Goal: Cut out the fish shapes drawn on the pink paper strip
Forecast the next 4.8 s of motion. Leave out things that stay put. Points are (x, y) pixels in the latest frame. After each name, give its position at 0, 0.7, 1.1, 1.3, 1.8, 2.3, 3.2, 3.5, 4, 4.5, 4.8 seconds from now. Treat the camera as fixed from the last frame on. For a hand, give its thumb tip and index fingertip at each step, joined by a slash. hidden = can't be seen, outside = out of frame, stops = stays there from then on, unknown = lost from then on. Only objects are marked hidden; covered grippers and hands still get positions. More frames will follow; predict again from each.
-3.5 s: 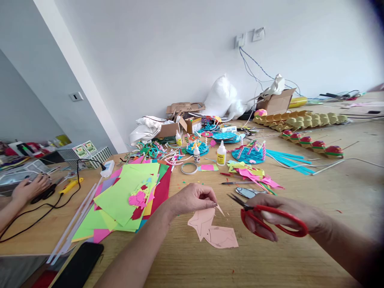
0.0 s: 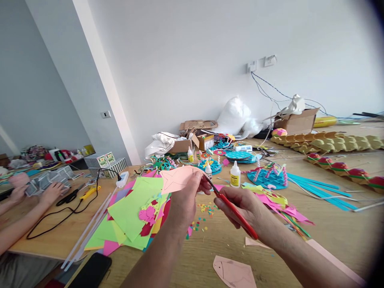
pink paper piece with fish drawing: (178, 178) (179, 177) (180, 175) (180, 174) (185, 175) (185, 186) (195, 205) (196, 206) (204, 210) stops
left hand: (200, 173)/(208, 180) (200, 173)/(207, 180) (200, 173)/(207, 180) (199, 172)/(205, 180) (178, 168)/(182, 161) (197, 185)/(201, 193) (204, 181)/(203, 184) (206, 181)/(205, 185) (209, 182)/(209, 186) stops
right hand: (208, 200)/(229, 212) (209, 198)/(228, 213) (208, 201)/(230, 214) (207, 199)/(228, 211) (215, 196)/(233, 209) (215, 205)/(232, 215) (214, 201)/(234, 213) (215, 200)/(234, 213) (215, 200)/(232, 213) (216, 200)/(229, 212) (218, 197)/(231, 213)

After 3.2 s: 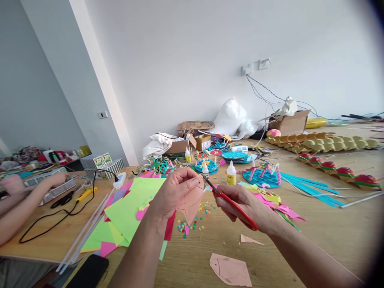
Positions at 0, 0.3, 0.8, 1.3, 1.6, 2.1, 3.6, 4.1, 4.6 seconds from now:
red-handled scissors: (229, 202) (229, 202) (229, 201) (230, 202) (230, 201) (231, 201) (242, 180) (234, 183) (222, 198)
pink paper piece with fish drawing: (191, 202) (193, 203) (200, 208) (200, 208) (200, 208) (197, 207) (203, 174) (196, 178) (181, 173)
left hand: (200, 179)/(199, 182) (202, 180)/(201, 184) (204, 180)/(205, 184) (206, 181)/(206, 185) (206, 180)/(205, 184) (205, 180)/(206, 184) (225, 189)/(222, 191) (214, 182)/(214, 192) (199, 174)/(201, 184)
right hand: (210, 199)/(229, 210) (210, 198)/(228, 210) (210, 198)/(227, 210) (211, 197)/(224, 209) (213, 195)/(226, 211) (214, 196)/(226, 211) (222, 179)/(229, 179) (216, 184)/(222, 184) (206, 189)/(216, 204)

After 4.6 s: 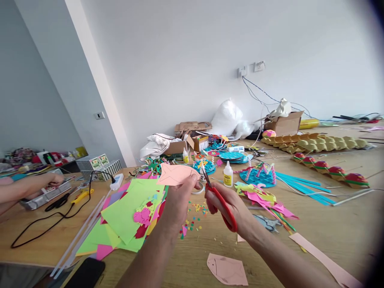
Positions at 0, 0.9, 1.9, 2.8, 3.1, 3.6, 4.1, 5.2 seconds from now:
right hand: (203, 190)/(212, 204) (200, 193)/(209, 209) (201, 191)/(211, 209) (201, 193)/(213, 211) (199, 192)/(212, 210) (199, 193)/(211, 211) (197, 197)/(212, 213) (198, 199)/(213, 212)

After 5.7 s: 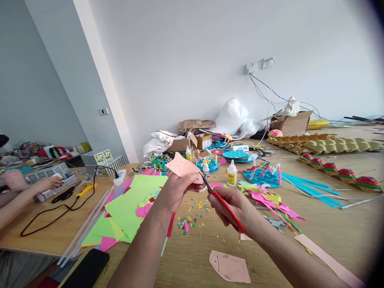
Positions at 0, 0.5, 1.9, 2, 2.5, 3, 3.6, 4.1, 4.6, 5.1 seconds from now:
left hand: (199, 175)/(201, 181) (198, 171)/(198, 176) (203, 174)/(204, 183) (203, 173)/(205, 182) (202, 175)/(204, 185) (201, 174)/(200, 188) (200, 176)/(199, 189) (199, 177)/(196, 190) (197, 174)/(196, 185) (203, 175)/(200, 186)

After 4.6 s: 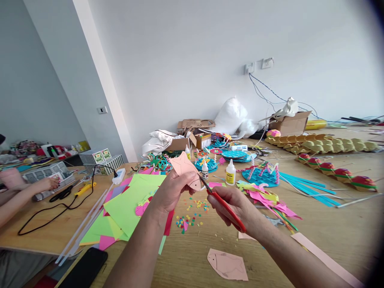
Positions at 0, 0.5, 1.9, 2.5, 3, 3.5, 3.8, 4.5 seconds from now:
pink paper piece with fish drawing: (185, 170) (189, 171) (190, 172) (189, 173) (189, 174) (192, 176) stops
left hand: (196, 173)/(195, 184) (202, 174)/(199, 185) (202, 175)/(200, 190) (200, 176)/(197, 188) (197, 174)/(195, 184) (202, 175)/(201, 184) stops

